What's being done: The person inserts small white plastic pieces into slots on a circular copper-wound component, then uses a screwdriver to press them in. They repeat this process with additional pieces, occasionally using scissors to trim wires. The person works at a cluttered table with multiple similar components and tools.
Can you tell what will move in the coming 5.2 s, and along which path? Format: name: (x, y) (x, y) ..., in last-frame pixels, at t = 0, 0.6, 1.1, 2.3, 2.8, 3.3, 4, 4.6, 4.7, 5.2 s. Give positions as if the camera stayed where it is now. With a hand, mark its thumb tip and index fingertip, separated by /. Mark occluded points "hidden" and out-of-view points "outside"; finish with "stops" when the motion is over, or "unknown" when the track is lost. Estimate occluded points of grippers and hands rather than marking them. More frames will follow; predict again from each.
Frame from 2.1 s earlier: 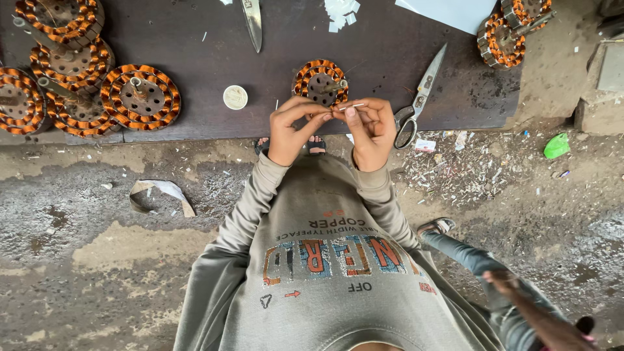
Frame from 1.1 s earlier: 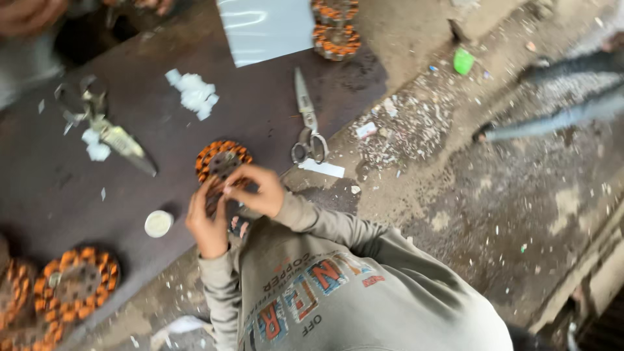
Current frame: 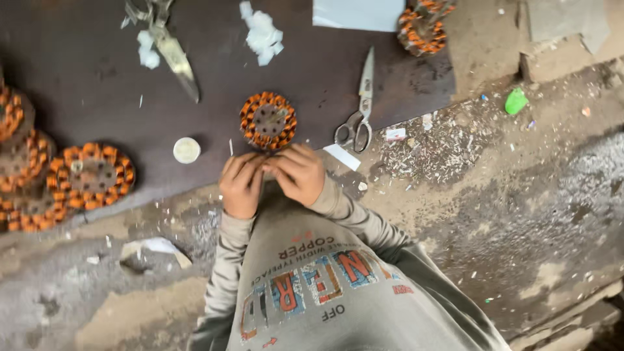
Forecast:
thin white plastic sleeve: (257, 157) (253, 169) (251, 151) (250, 151) (251, 149) (254, 148) (257, 145) (256, 147) stops
left hand: (262, 166)/(262, 157) (262, 182)/(256, 175) (264, 158)/(253, 149) (265, 156)/(257, 148) stops
right hand: (271, 171)/(272, 167) (252, 155)/(250, 148) (256, 155)/(245, 149) (245, 154)/(241, 150) (247, 151)/(243, 145) (247, 155)/(245, 151) stops

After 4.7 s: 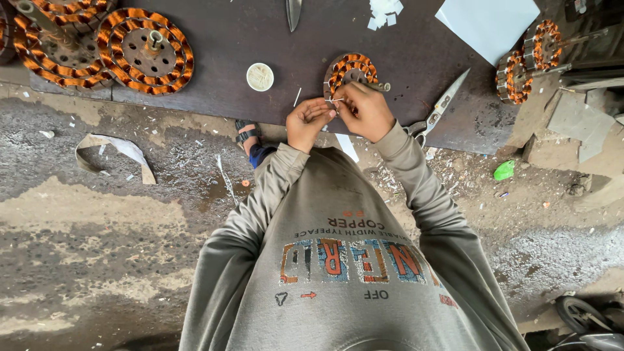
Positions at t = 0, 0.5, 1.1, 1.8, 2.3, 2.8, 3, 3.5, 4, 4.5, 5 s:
thin white plastic sleeve: (335, 100) (333, 103) (336, 101) (333, 101) (334, 101) (342, 111) hidden hidden hidden hidden hidden
left hand: (331, 114)/(326, 101) (332, 113)/(327, 100) (332, 114)/(327, 100) (331, 114)/(327, 100) (329, 115)/(326, 102) (330, 109)/(327, 100) (326, 105)/(325, 99) (329, 111)/(330, 107) (340, 115)/(334, 100) (336, 115)/(338, 108) (335, 118)/(337, 111)
right hand: (337, 103)/(340, 97) (339, 105)/(340, 102) (345, 103)/(347, 97) (341, 110)/(343, 103) (343, 109)/(345, 103) (355, 112)/(358, 91) (380, 114)/(384, 101) (360, 113)/(367, 103) (355, 122)/(367, 116) (355, 126)/(365, 120) (359, 126)/(366, 122)

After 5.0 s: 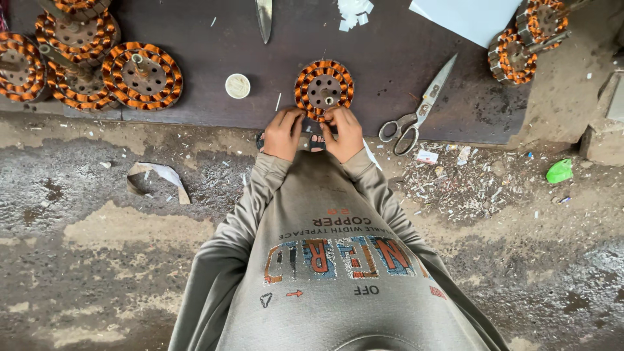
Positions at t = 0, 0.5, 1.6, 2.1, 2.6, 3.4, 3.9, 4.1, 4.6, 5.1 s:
black-handled screwdriver: hidden hidden hidden hidden hidden (372, 149) (348, 100) (356, 124) (306, 129) (297, 119)
left hand: (300, 118)/(300, 111) (304, 127)/(300, 113) (330, 233)/(304, 226) (325, 216)/(314, 218) (317, 222)/(307, 222) (311, 196)/(296, 188) (268, 125)/(255, 111) (274, 118)/(268, 104) (276, 110)/(279, 109) (277, 111)/(279, 108)
right hand: (325, 124)/(329, 118) (328, 120)/(331, 109) (322, 221)/(306, 198) (327, 168)/(328, 161) (351, 106)/(354, 107) (373, 148)/(378, 143) (331, 97)/(345, 98) (344, 125)/(353, 124) (295, 124)/(302, 121) (288, 116)/(292, 114)

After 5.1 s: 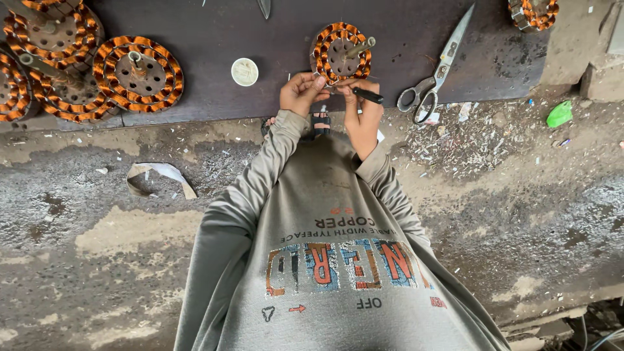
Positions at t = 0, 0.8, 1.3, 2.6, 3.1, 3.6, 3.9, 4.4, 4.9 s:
black-handled screwdriver: (357, 92) (350, 81) (348, 86) (341, 79) (348, 87) (387, 94) (340, 85) stops
right hand: (346, 89)/(350, 86) (339, 82)/(348, 80) (339, 82)/(349, 72) (331, 78)/(341, 74) (325, 84)/(327, 79) (367, 97)/(366, 89) (333, 89)/(339, 82) stops

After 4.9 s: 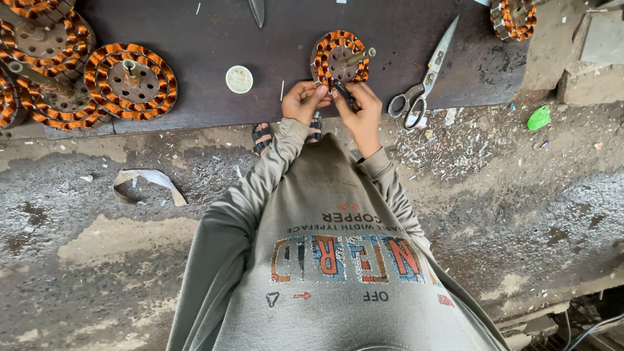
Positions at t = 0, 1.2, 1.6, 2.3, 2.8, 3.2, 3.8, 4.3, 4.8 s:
black-handled screwdriver: (343, 93) (432, 76) (404, 61) (392, 54) stops
thin white plastic sleeve: hidden hidden hidden hidden hidden hidden (259, 103) (338, 69) (341, 70)
left hand: (322, 88)/(321, 85) (317, 98)/(316, 91) (247, 92)/(243, 88) (218, 74)/(215, 68) (232, 84)/(225, 71) (229, 86)/(226, 79) (253, 115)/(255, 109) (341, 85)/(341, 72) (340, 86)/(339, 63)
right hand: (337, 95)/(343, 89) (423, 82)/(417, 82) (396, 84)/(408, 56) (395, 109)/(404, 97) (352, 115)/(354, 108) (343, 106)/(344, 98) (333, 85)/(336, 82) (352, 99)/(351, 96) (352, 96)/(353, 92)

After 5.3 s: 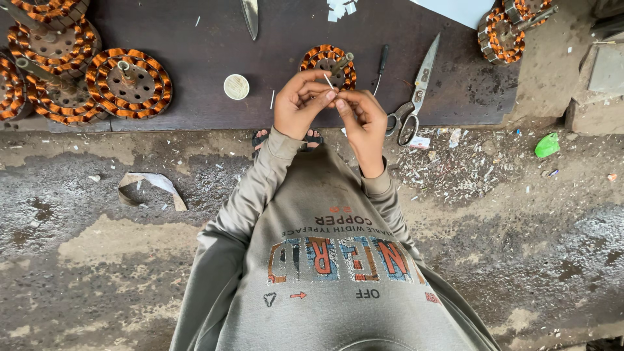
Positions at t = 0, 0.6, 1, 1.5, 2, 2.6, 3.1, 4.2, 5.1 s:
thin white plastic sleeve: (330, 82) (328, 82) (322, 74) (327, 79) (329, 82) (340, 87) (346, 81) hidden hidden
left hand: (329, 94)/(327, 73) (328, 94)/(326, 74) (325, 88)/(321, 67) (325, 91)/(323, 70) (325, 92)/(325, 72) (330, 96)/(331, 78) (339, 89)/(341, 80) (322, 95)/(323, 89) (327, 69)/(325, 70)
right hand: (338, 103)/(338, 97) (339, 102)/(351, 83) (331, 100)/(343, 80) (333, 99)/(347, 82) (332, 98)/(345, 83) (345, 80)/(356, 67) (357, 72)/(372, 69) (361, 104)/(365, 96) (337, 92)/(338, 88)

